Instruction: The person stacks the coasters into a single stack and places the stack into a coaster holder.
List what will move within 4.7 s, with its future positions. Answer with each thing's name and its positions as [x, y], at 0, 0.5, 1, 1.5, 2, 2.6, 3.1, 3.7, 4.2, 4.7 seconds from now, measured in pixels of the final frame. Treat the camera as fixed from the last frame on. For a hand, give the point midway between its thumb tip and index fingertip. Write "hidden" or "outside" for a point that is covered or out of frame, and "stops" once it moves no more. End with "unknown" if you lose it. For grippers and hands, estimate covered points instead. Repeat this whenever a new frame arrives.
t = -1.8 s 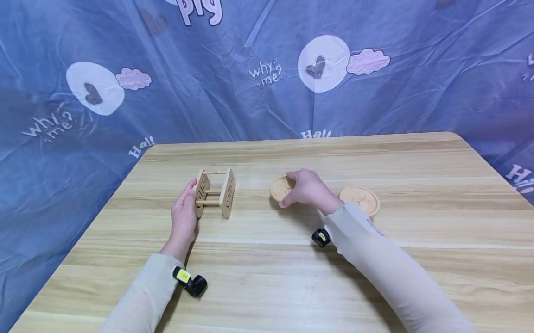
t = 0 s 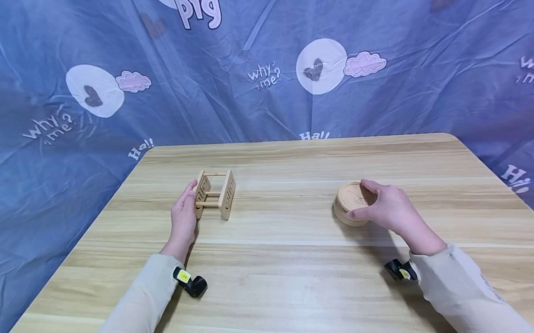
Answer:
left hand: [197, 185] [197, 186] [197, 186] [197, 187] [194, 168] [317, 180] [361, 196] [371, 203] stops
right hand: [360, 197] [363, 199] [362, 200] [364, 201] [382, 209] [373, 206] [370, 206] [363, 211] stops

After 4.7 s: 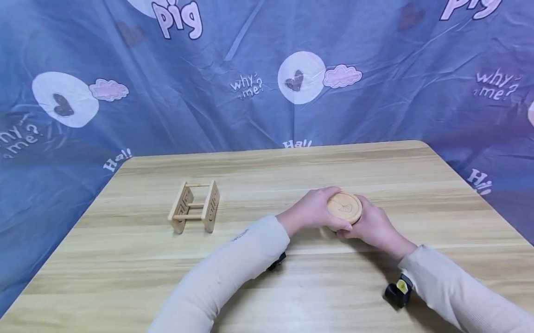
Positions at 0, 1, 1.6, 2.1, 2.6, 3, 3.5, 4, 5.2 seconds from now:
round wooden coaster: [344, 207] [324, 195] [311, 195] [289, 197] [256, 187] [218, 181] [178, 180] [168, 188] [174, 195]
stack of wooden coasters: [342, 213] [332, 203] [323, 200] [302, 199] [267, 188] [231, 181] [193, 180] [183, 188] [187, 194]
left hand: [354, 210] [335, 197] [321, 197] [297, 198] [261, 186] [223, 177] [183, 177] [176, 188] [185, 196]
right hand: [350, 216] [341, 210] [336, 206] [314, 200] [279, 187] [245, 177] [209, 174] [196, 183] [196, 195]

